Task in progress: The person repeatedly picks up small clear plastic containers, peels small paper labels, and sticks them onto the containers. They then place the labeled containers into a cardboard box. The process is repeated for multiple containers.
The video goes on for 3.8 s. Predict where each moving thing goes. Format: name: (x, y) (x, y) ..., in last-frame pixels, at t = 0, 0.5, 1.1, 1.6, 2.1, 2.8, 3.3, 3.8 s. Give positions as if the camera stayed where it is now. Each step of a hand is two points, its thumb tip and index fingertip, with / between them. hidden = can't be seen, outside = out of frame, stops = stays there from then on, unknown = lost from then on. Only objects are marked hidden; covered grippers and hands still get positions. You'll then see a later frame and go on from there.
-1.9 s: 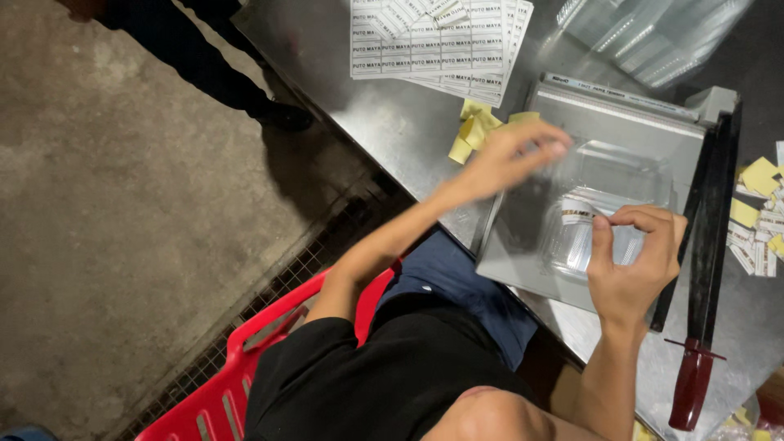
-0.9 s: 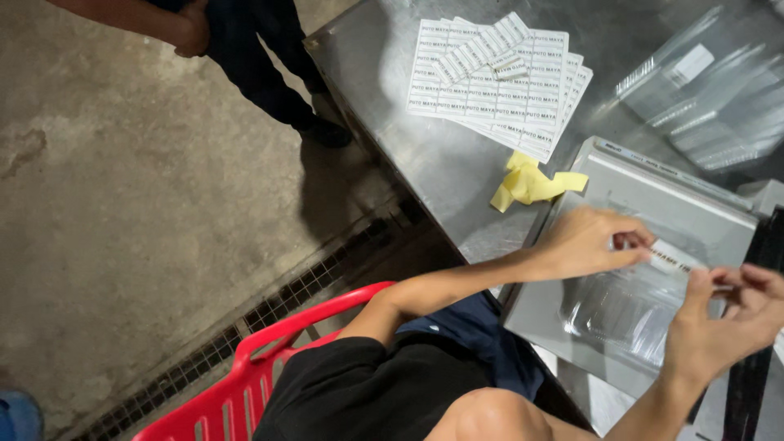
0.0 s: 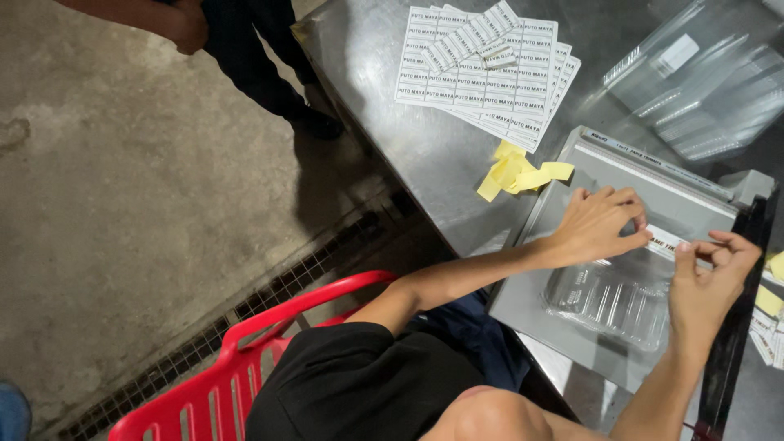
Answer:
clear plastic clamshell container: (619, 276) (619, 276) (619, 276) (619, 276) (627, 261) (614, 253) (601, 249) (590, 258)
small white printed label: (665, 244) (664, 239) (662, 225) (642, 221) (624, 218) (628, 214) (616, 211) (607, 231)
left hand: (647, 241)/(633, 233) (650, 235)/(633, 229) (643, 216)/(640, 203) (611, 199)/(607, 171) (615, 201)/(610, 182) (612, 215)/(623, 180) (611, 197)/(618, 180) (607, 211)/(623, 194)
right hand: (682, 251)/(712, 246) (678, 246)/(709, 241) (677, 232)/(714, 225) unknown

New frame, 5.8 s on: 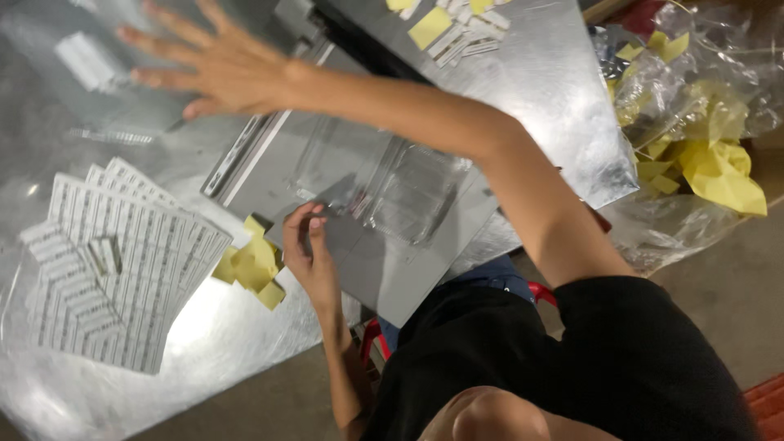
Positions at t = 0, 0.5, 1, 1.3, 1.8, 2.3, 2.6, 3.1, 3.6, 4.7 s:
small white printed label: hidden hidden outside (424, 170) (430, 222) (433, 242) (436, 248) (437, 251) (435, 255) (407, 254)
left hand: (313, 219)/(311, 205) (321, 221)/(307, 205) (355, 214)/(318, 182) (425, 203)/(412, 180) (425, 222)/(419, 209) (419, 230)/(412, 219) (420, 234)/(413, 223) (418, 236)/(410, 223) (417, 244)/(409, 230) (390, 254)/(389, 240)

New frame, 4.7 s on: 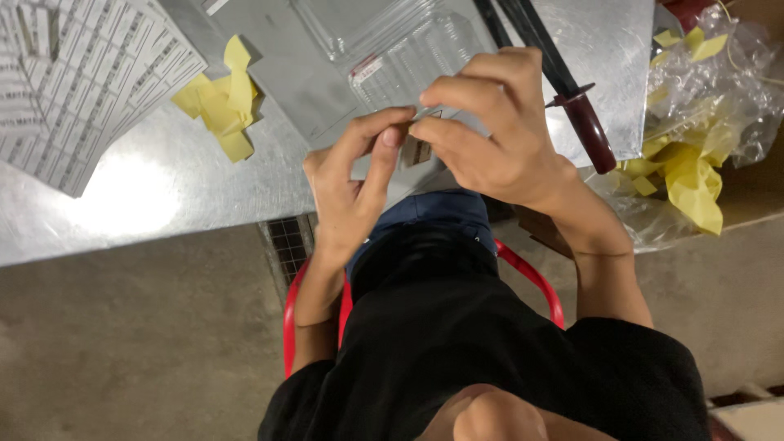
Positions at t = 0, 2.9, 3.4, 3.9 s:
clear plastic clamshell container: (386, 37) hidden (401, 52) (421, 63)
small white printed label: (418, 138) hidden (373, 2) (403, 41)

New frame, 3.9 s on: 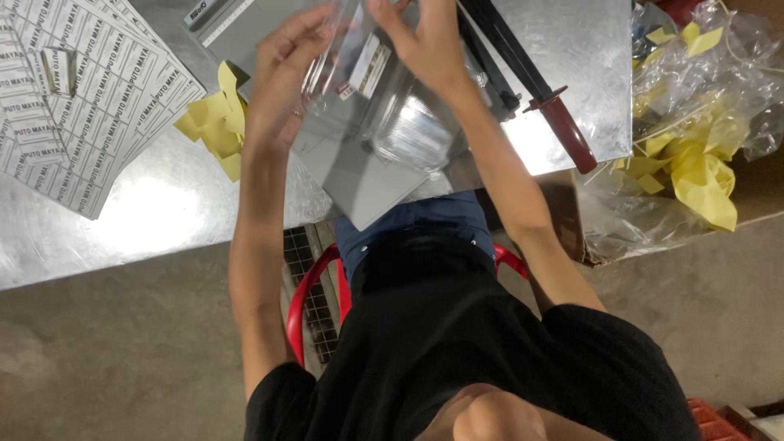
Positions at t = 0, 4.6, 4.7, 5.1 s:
clear plastic clamshell container: (386, 86) outside outside hidden
small white printed label: (369, 66) outside hidden hidden
small white printed label: hidden outside outside (376, 68)
left hand: (320, 27)/(335, 10) outside outside (363, 41)/(365, 22)

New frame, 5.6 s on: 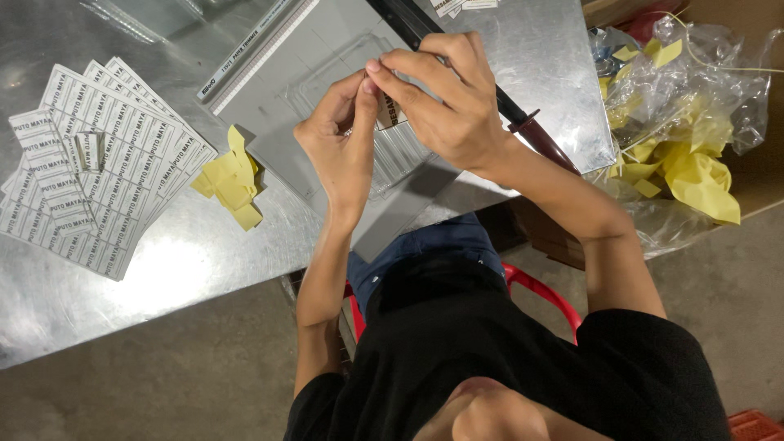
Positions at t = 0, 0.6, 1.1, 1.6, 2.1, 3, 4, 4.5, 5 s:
small white printed label: (388, 105) (388, 106) (389, 108) (384, 114) (381, 119) (378, 115) (380, 123) (384, 146) (398, 169)
left hand: (370, 85)/(372, 72) (372, 88)/(375, 76) (373, 88)/(377, 74) (367, 93)/(374, 82) (365, 99)/(371, 87) (358, 106)/(364, 90) (359, 111)/(364, 95) (377, 135)/(368, 140) (390, 158)/(383, 162)
right hand: (383, 86)/(371, 64) (393, 79)/(383, 73) (393, 83)/(382, 77) (394, 94)/(373, 86) (394, 105)/(364, 86) (399, 107)/(363, 94) (398, 116)/(365, 101) (397, 131)/(402, 123) (399, 161)/(403, 153)

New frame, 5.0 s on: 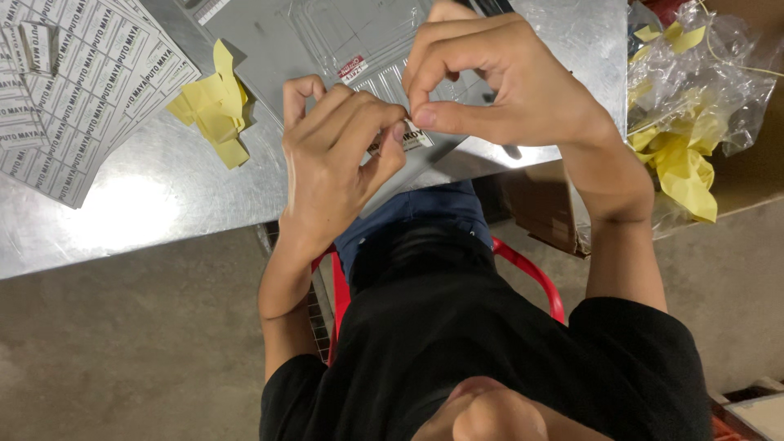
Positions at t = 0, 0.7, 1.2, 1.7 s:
left hand: (403, 121)/(396, 125) (413, 137)/(408, 133) (408, 115)/(403, 115) (409, 123)/(411, 116)
right hand: (414, 126)/(420, 117) (425, 137)/(432, 134) (429, 122)/(439, 103) (418, 118)/(416, 118)

